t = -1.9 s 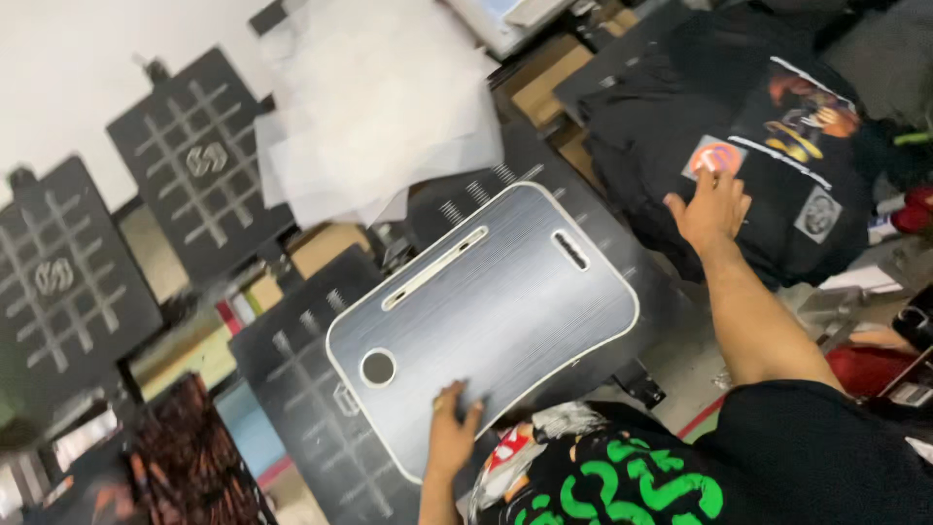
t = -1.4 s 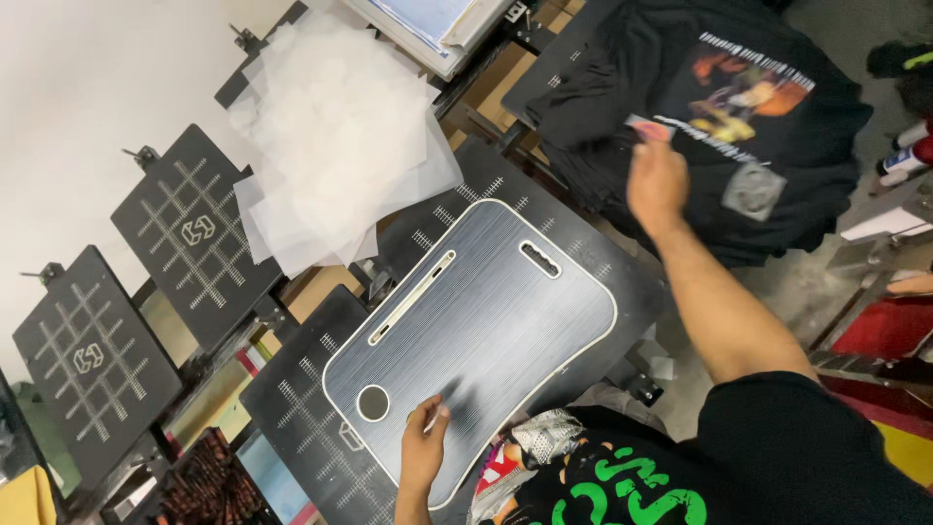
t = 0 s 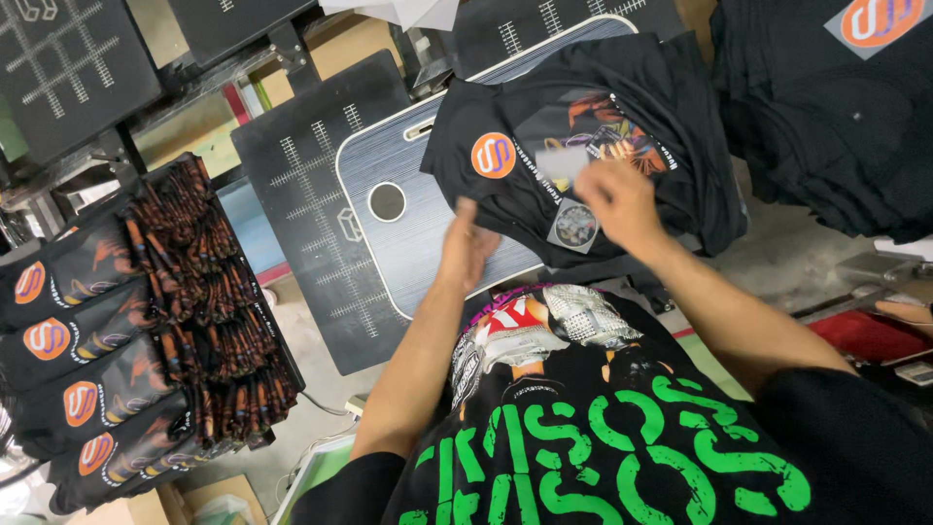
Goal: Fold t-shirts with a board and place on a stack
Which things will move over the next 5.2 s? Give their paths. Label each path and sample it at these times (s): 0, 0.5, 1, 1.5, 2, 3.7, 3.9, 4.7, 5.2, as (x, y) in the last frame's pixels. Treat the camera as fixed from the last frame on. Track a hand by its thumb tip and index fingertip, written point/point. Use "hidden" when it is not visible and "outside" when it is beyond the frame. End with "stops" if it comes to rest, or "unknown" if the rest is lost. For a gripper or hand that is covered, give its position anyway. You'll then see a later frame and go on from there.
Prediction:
black printed t-shirt: (583, 153) (586, 157) (571, 155) (565, 158) (562, 158) (519, 292) (522, 182) (462, 191) (462, 191)
small clear film square: (561, 160) (564, 230) (581, 160) (528, 208) (553, 192) hidden hidden hidden hidden
small clear film square: (574, 225) (574, 225) (574, 225) (545, 229) (556, 199) hidden hidden hidden hidden
large translucent film sheet: hidden hidden hidden hidden hidden hidden (479, 238) (459, 181) (474, 3)
left hand: (469, 189)/(471, 202) (559, 271)/(541, 252) (546, 269)/(545, 249) (524, 238)/(529, 224) (519, 247)/(518, 231) (177, 368)/(177, 365) (221, 198)/(236, 212) (464, 294)/(421, 262) (444, 310)/(399, 279)
right hand: (576, 185)/(578, 181) (584, 243)/(583, 242) (609, 153)/(601, 155) (542, 228)/(538, 223) (555, 174)/(553, 179) (854, 81)/(874, 47) outside (540, 217)/(533, 208) outside/(573, 2)

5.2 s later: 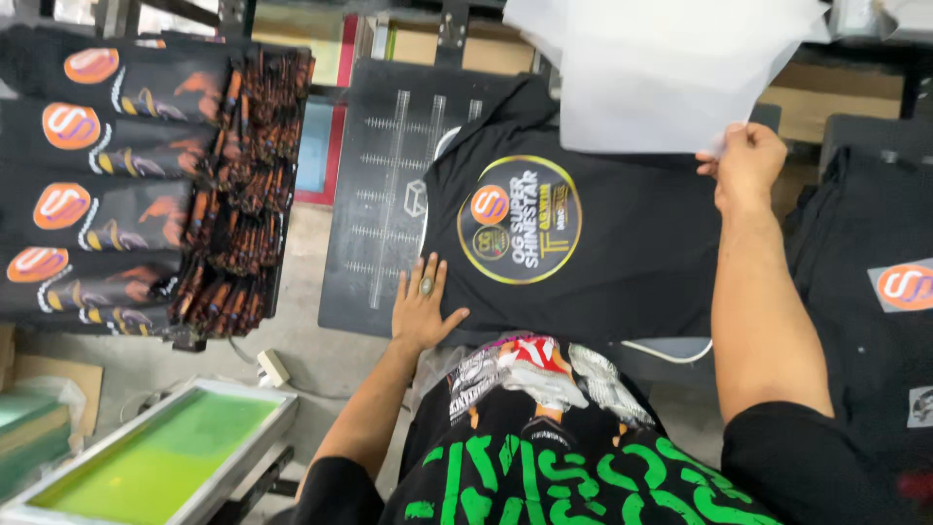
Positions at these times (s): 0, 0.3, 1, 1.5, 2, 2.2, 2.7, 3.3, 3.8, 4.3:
black printed t-shirt: (598, 233) (598, 233) (584, 221) (619, 225) (705, 161) (622, 190) (593, 227) (604, 238) (607, 202) (608, 210)
large translucent film sheet: (649, 88) (683, 29) hidden hidden hidden hidden hidden hidden hidden hidden
left hand: (468, 310)/(445, 262) (461, 306)/(437, 257) (422, 274)/(411, 276) (416, 204)/(416, 206) (395, 112)/(395, 103) (416, 223)/(410, 206) (455, 342)/(452, 308) (448, 278)/(445, 285) (438, 222)/(423, 214) (429, 230)/(418, 235)
right hand: (733, 126)/(724, 135) (764, 71)/(752, 90) (701, 317)/(705, 327) (773, 261)/(792, 260) (892, 206)/(914, 197) (768, 280)/(781, 276) (727, 362)/(726, 329) (758, 339)/(752, 320) (735, 252)/(748, 257) (756, 256)/(755, 263)

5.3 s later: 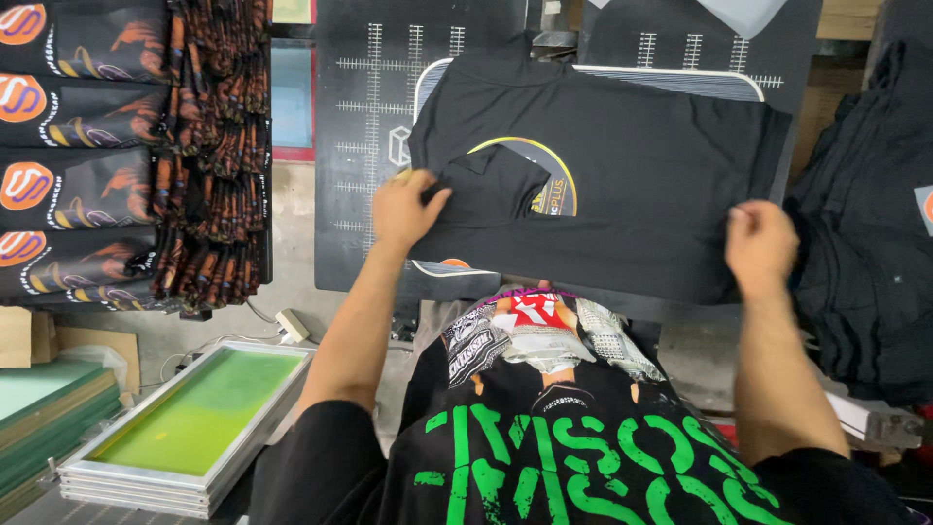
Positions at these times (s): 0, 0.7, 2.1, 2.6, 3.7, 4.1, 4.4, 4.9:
black printed t-shirt: (590, 182) (592, 171) (600, 148) (592, 181) (587, 173) (579, 170) (592, 179) (616, 179)
left hand: (447, 191)/(432, 185) (449, 205)/(446, 203) (457, 0)/(456, 26) (443, 173)/(441, 176) (469, 159)/(446, 116) (437, 168)/(410, 127) (491, 189)/(480, 145) (486, 134)/(519, 136)
right hand: (736, 213)/(740, 214) (530, 213)/(533, 213) (802, 81)/(790, 75) (756, 204)/(755, 194) (792, 122)/(792, 125) (736, 158)/(735, 183) (770, 180)/(778, 192) (769, 139)/(790, 126)

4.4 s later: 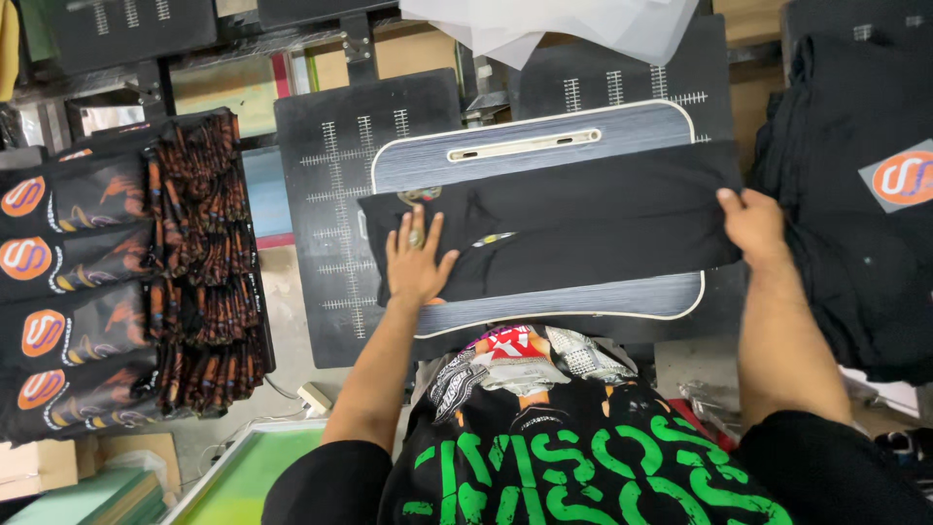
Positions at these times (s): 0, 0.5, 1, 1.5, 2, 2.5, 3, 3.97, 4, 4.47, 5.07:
black printed t-shirt: (551, 223) (566, 224) (522, 227) (513, 227) (516, 228) (523, 230) (553, 267) (530, 254) (527, 254) (281, 295) (78, 400)
left hand: (456, 253)/(439, 215) (437, 210)/(471, 202) (457, 223)/(448, 204) (463, 271)/(447, 245) (446, 274)/(422, 256) (484, 320)/(469, 273) (482, 297)/(480, 291) (452, 248)/(438, 243) (447, 248)/(431, 242) (183, 295)/(146, 290) outside
right hand: (721, 190)/(734, 198) (691, 166)/(710, 150) (537, 251)/(539, 229) (582, 297)/(575, 267) (591, 286)/(582, 267) (602, 279)/(597, 268) (639, 248)/(639, 231) (572, 240)/(599, 222) (572, 240)/(593, 225) (370, 272)/(368, 253) (120, 383)/(117, 356)

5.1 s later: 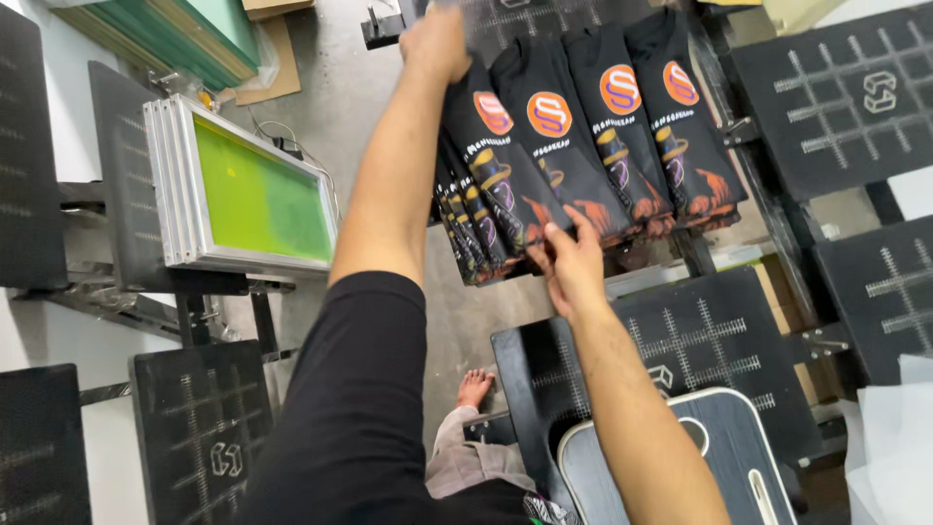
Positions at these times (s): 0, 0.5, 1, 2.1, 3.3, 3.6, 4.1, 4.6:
black printed t-shirt: (503, 163) (526, 171) (516, 156) stops
gray board with white rim: (678, 489) (678, 489) outside outside stops
small clear film square: outside outside outside outside (749, 515) (739, 500) stops
left hand: (461, 58)/(455, 28) (569, 58)/(566, 26) (764, 465)/(777, 452) outside outside/(639, 506) (610, 523)/(628, 492) (604, 518)/(626, 486) (589, 505)/(613, 479)
right hand: (548, 226)/(562, 207) (645, 347)/(647, 334) outside outside outside (708, 485)/(721, 485) stops

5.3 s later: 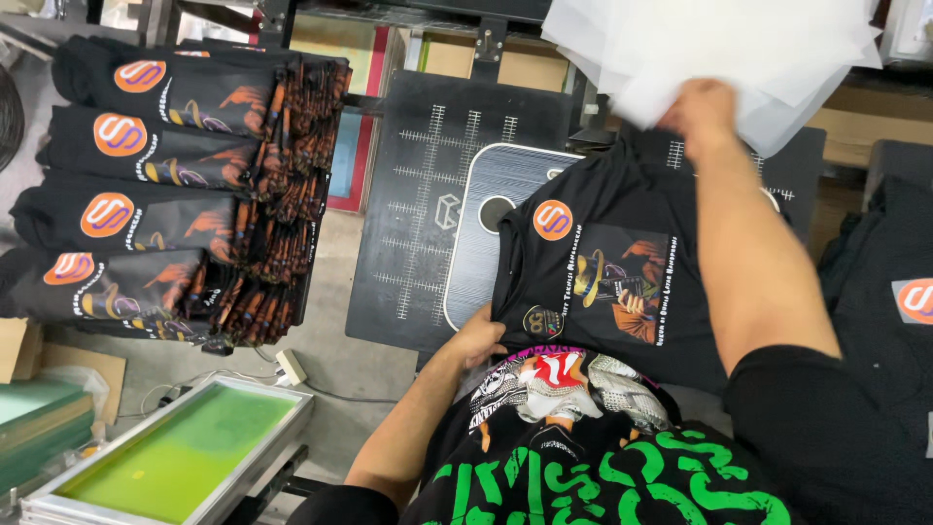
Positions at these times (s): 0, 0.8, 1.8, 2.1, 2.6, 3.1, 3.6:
black printed t-shirt: (620, 270) (644, 273) (653, 389) (714, 274) (673, 273) (673, 273) (635, 252)
large translucent film sheet: hidden hidden hidden (579, 266) (576, 219) (636, 155) (725, 57)
left hand: (499, 335)/(516, 309) (510, 305)/(513, 309) (360, 342)/(354, 336) (481, 149)/(453, 115) (529, 321)/(533, 293) (481, 340)/(488, 315) (450, 300)/(434, 285)
right hand: (687, 87)/(679, 92) (744, 369)/(770, 373) unknown

